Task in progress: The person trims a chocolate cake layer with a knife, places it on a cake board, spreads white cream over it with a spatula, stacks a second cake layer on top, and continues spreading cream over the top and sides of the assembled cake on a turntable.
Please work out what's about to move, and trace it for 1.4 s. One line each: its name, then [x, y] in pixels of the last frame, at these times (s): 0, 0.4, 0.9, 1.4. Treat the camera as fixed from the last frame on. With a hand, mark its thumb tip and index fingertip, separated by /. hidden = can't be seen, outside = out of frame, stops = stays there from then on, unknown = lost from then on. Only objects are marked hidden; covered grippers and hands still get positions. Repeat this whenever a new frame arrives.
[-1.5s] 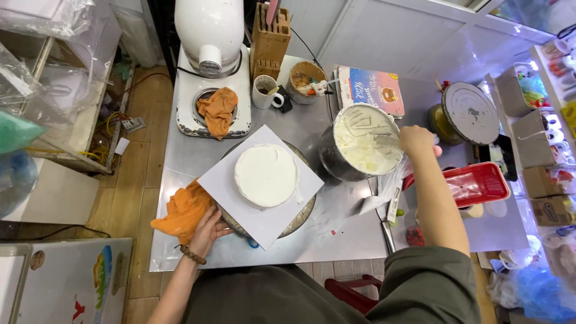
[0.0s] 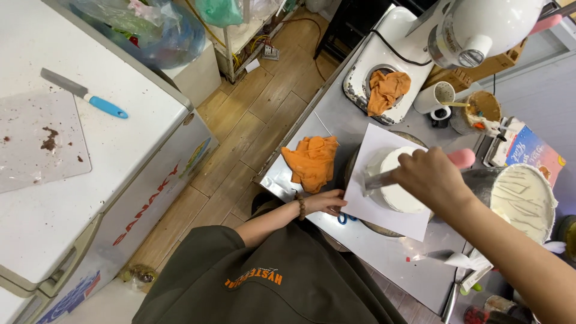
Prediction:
icing spatula with pink handle: [416, 170] [422, 159] [418, 182] [428, 184]
left hand: [346, 203]/[348, 198] [345, 204]/[349, 208] [322, 151]/[335, 150] [332, 161]/[344, 174]
right hand: [415, 174]/[403, 175] [418, 164]/[422, 166] [416, 185]/[420, 190] [424, 185]/[427, 188]

